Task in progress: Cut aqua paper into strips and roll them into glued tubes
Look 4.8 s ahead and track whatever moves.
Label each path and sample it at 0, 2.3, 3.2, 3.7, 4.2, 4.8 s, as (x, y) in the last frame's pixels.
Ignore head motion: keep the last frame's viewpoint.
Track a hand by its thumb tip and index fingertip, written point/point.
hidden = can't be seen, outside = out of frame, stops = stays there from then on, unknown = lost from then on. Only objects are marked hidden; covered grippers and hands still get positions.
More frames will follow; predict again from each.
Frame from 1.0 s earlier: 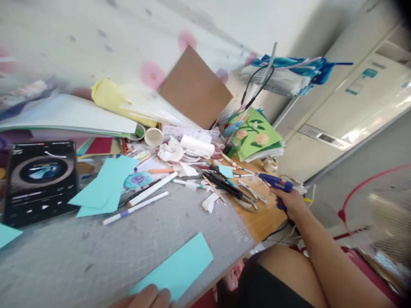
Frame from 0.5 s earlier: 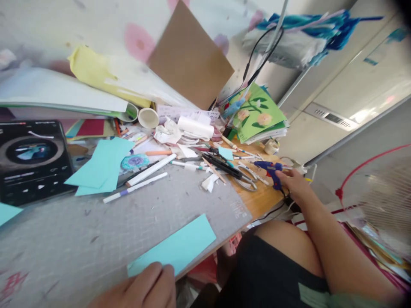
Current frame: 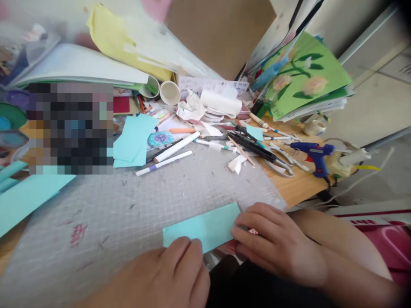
aqua paper strip: (202, 228) (196, 220) (197, 216) (198, 213) (192, 221) (193, 220)
left hand: (188, 267)/(195, 271) (179, 237)/(198, 230) (180, 232)/(199, 219) (183, 231)/(198, 214) (197, 266)/(212, 247) (196, 261)/(208, 240)
right hand: (238, 242)/(232, 235) (228, 215)/(217, 220) (223, 216)/(219, 216) (222, 213)/(216, 212) (226, 216)/(213, 213) (229, 219)/(213, 213)

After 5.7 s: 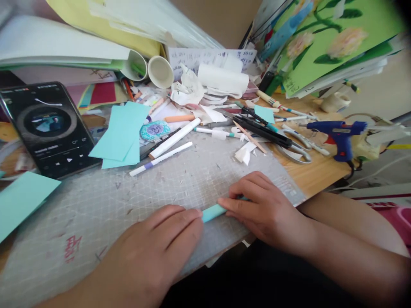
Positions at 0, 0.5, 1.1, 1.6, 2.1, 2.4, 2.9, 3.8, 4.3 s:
aqua paper strip: (209, 214) (211, 214) (209, 207) (202, 205) (202, 204) (202, 204) (201, 204) (192, 201) (200, 184)
left hand: (177, 248)/(204, 227) (182, 238)/(206, 225) (183, 219)/(200, 218) (179, 209)/(193, 213) (184, 214)/(193, 210) (182, 215)/(194, 214) (180, 212)/(197, 207) (179, 208)/(191, 202) (166, 195)/(172, 188)
right hand: (229, 208)/(220, 204) (229, 210)/(221, 205) (228, 197)/(226, 201) (227, 196)/(222, 194) (229, 197)/(222, 193) (230, 199)/(222, 195) (232, 199)/(216, 197) (218, 200)/(205, 192) (233, 185)/(222, 173)

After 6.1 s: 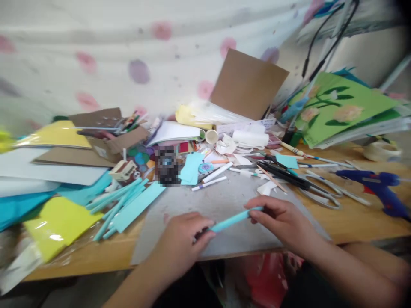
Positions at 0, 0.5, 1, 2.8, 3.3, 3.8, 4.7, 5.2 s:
blue hot glue gun: (376, 182) (376, 182) (376, 182) (376, 182) hidden hidden (286, 195) (249, 225)
aqua paper strip: (230, 222) (223, 242) (230, 238) hidden hidden hidden hidden hidden
aqua paper strip: hidden hidden hidden (237, 213) (233, 214) (229, 215) (231, 218) (224, 227)
left hand: (213, 233)/(217, 231) (202, 254)/(201, 257) (210, 254)/(208, 250) (217, 223)/(231, 225) unknown
right hand: (248, 212)/(245, 207) (245, 225)/(250, 237) (251, 227)/(250, 228) (392, 186)/(391, 188) unknown

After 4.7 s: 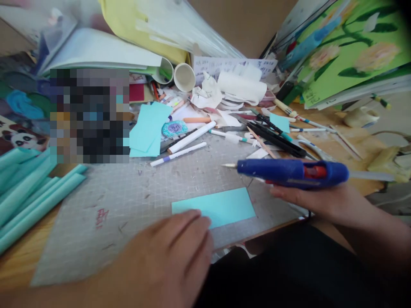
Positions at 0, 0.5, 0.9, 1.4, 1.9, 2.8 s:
blue hot glue gun: (295, 174) (237, 214) (232, 214) (234, 212) (237, 210) (253, 210)
aqua paper strip: (213, 210) (201, 217) (205, 217) stops
left hand: (199, 255)/(215, 239) (206, 257)/(218, 247) (202, 264)/(216, 249) (202, 262)/(216, 248) (202, 259)/(215, 248) (203, 249)/(215, 247)
right hand: (268, 190)/(271, 180) (230, 224)/(226, 223) (228, 223)/(225, 224) (229, 220)/(228, 223) (232, 221)/(233, 222) (243, 222)/(249, 224)

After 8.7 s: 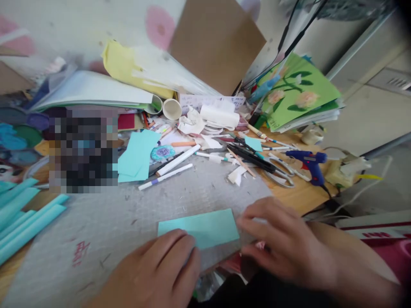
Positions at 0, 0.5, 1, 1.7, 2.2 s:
aqua paper strip: (199, 231) (201, 244) (198, 239) (201, 235) (202, 236)
left hand: (188, 272)/(200, 256) (192, 272)/(199, 270) (184, 274)/(200, 263) (186, 256)/(195, 255) (188, 251)/(191, 255)
right hand: (254, 235)/(252, 220) (234, 253)/(219, 253) (227, 241)/(220, 248) (227, 238)/(217, 240) (226, 242)/(217, 241)

